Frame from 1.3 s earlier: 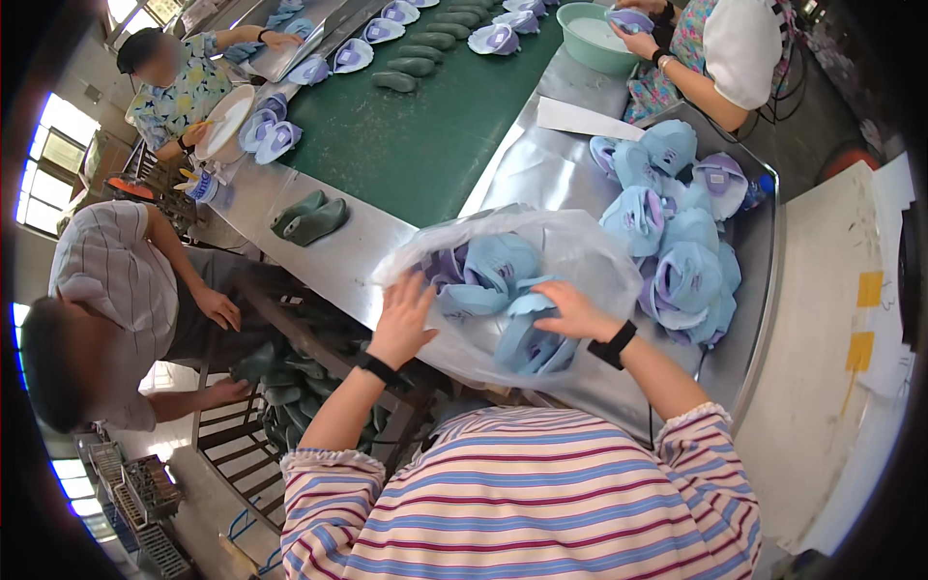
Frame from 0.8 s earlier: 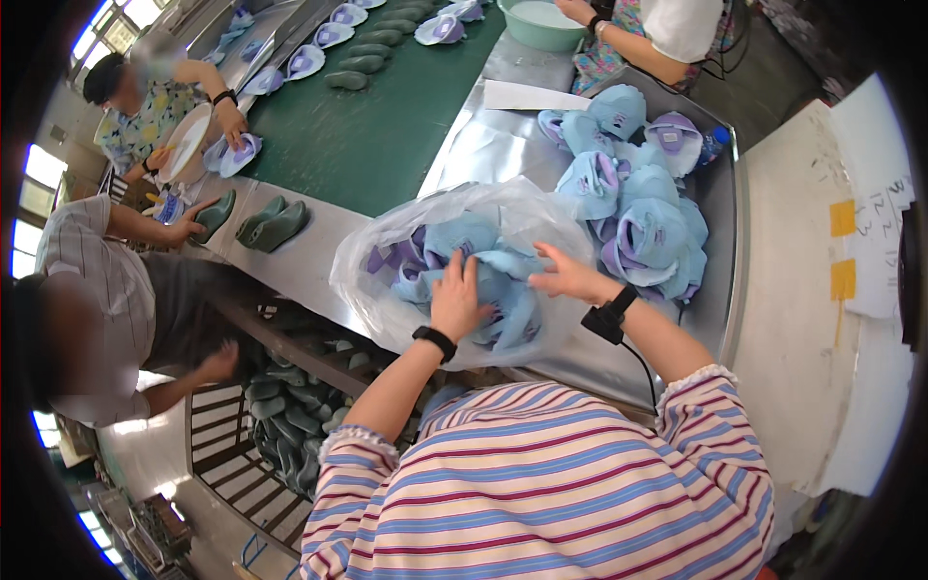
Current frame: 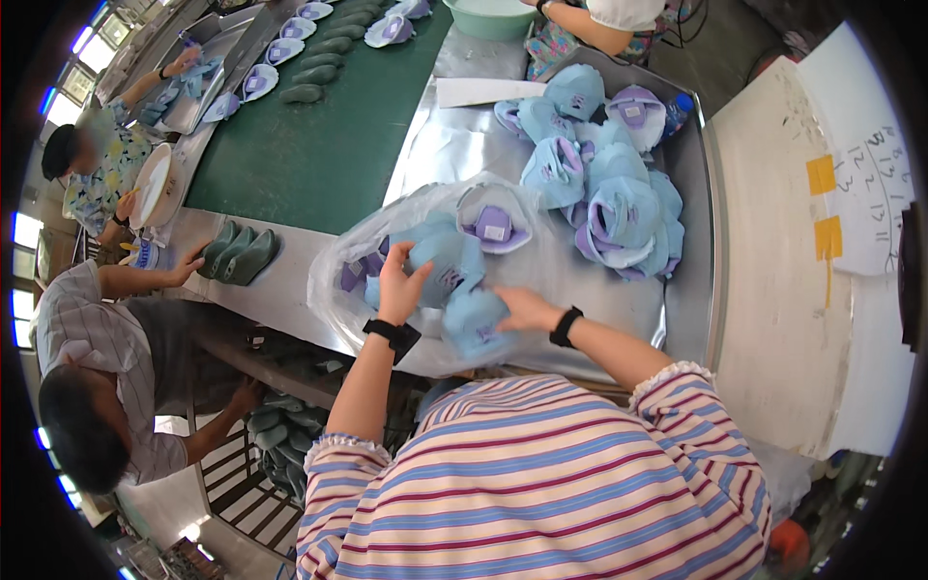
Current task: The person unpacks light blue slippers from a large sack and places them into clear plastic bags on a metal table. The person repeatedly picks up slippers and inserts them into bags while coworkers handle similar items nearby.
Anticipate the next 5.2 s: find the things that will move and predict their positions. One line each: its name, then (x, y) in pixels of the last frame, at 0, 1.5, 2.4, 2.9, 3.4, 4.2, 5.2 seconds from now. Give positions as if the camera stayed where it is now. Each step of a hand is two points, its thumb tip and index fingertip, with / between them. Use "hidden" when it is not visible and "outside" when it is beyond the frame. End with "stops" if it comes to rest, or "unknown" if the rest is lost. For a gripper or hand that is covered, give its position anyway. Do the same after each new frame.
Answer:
stack of light blue slipper uppers: (439, 261) (448, 208) (312, 267) (342, 270) (348, 315) (368, 274) (165, 190)
light blue slipper upper: (476, 322) (656, 185) stops
light blue slipper upper: hidden hidden (416, 289) (462, 285) (383, 325) (403, 292) hidden
blue slipper upper with purple lining: (494, 217) (522, 268) (497, 289) stops
left hand: (430, 266)/(416, 246) (442, 255)/(450, 221) (329, 300)/(326, 279) (356, 305)/(348, 279) (361, 329)/(354, 310) (377, 286)/(359, 258) (419, 300)/(426, 281)
right hand: (501, 330)/(494, 312) (537, 290)/(515, 245) (438, 301)/(428, 279) (469, 262)/(447, 243) (439, 274)/(435, 229) (461, 322)/(429, 281) (479, 304)/(462, 272)

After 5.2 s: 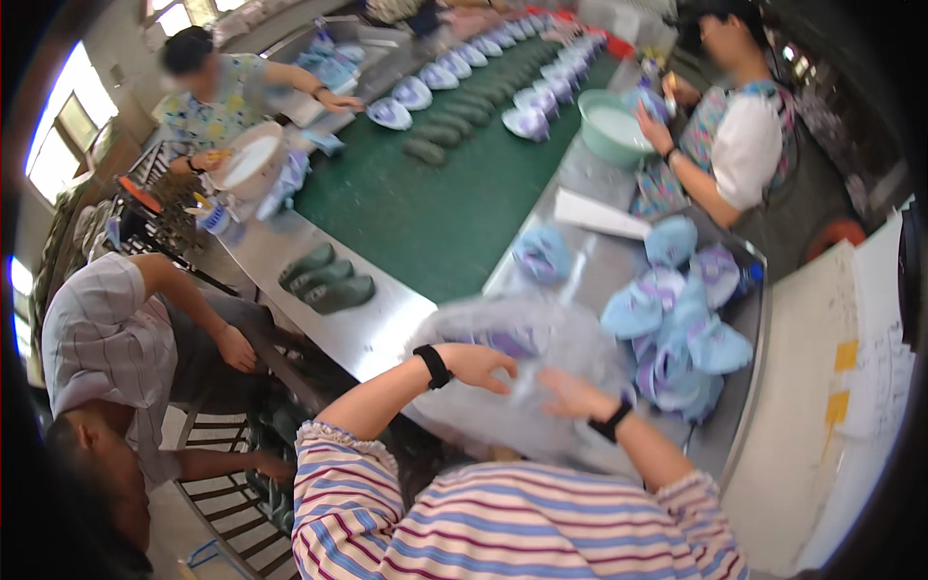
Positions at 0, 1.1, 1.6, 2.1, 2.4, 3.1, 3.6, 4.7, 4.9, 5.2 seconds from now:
large clear plastic bag: (515, 370) (509, 361) (525, 352) (511, 353) (516, 347) stops
light blue slipper upper: hidden (540, 368) (584, 355) (591, 385) (591, 408) (590, 407) (636, 330) (614, 373) (561, 398) (546, 339)
light blue slipper upper: hidden (455, 347) (506, 349) (456, 277) (456, 277) (406, 212) (497, 183) (570, 352) (569, 398) (540, 334)
left hand: (505, 394)/(511, 378) (509, 347)/(518, 342) (493, 333)/(497, 337) (513, 356)/(513, 353) (420, 276)/(409, 256) (438, 233)/(418, 223) (487, 241)/(496, 218) (557, 370)/(551, 303) (560, 406)/(573, 356) (540, 326)/(547, 291)
right hand: (544, 409)/(538, 377) (546, 366)/(544, 353) (612, 358)/(605, 345) (629, 401)/(616, 376) (620, 412)/(611, 394) (608, 410)/(606, 398) (658, 338)/(638, 315) (660, 366)/(648, 347) (603, 380)/(598, 376) (621, 351)/(624, 338)

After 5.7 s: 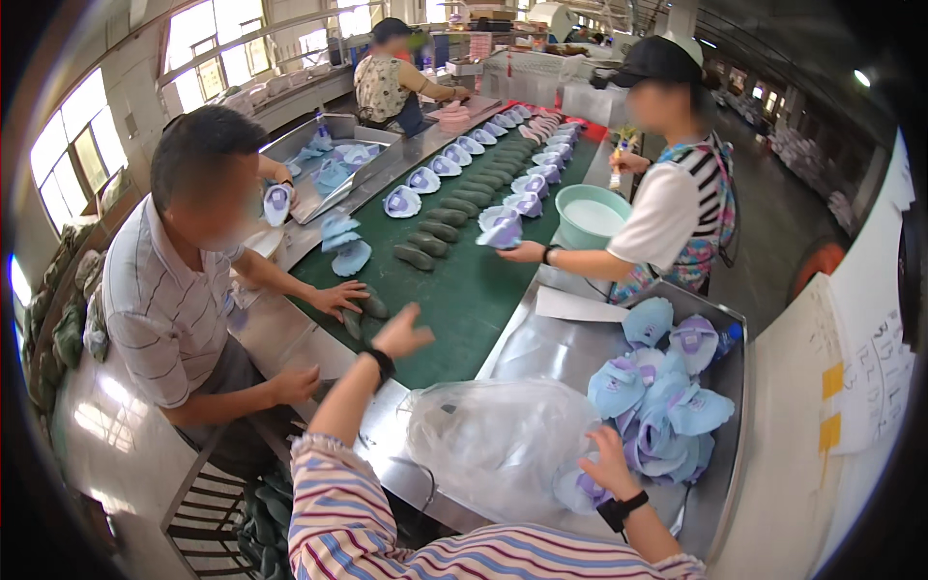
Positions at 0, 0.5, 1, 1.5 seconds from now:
large clear plastic bag: (496, 442) (515, 456) (517, 488) (545, 522)
blue slipper upper with purple lining: (583, 489) (593, 483) (585, 468) (625, 426)
left hand: (428, 334)/(418, 307) (405, 407)/(410, 404) (401, 482)/(394, 470) (504, 562)/(519, 545)
right hand: (583, 460)/(590, 435) (595, 504)/(588, 486) (580, 491)/(572, 479) (522, 513)/(513, 472)

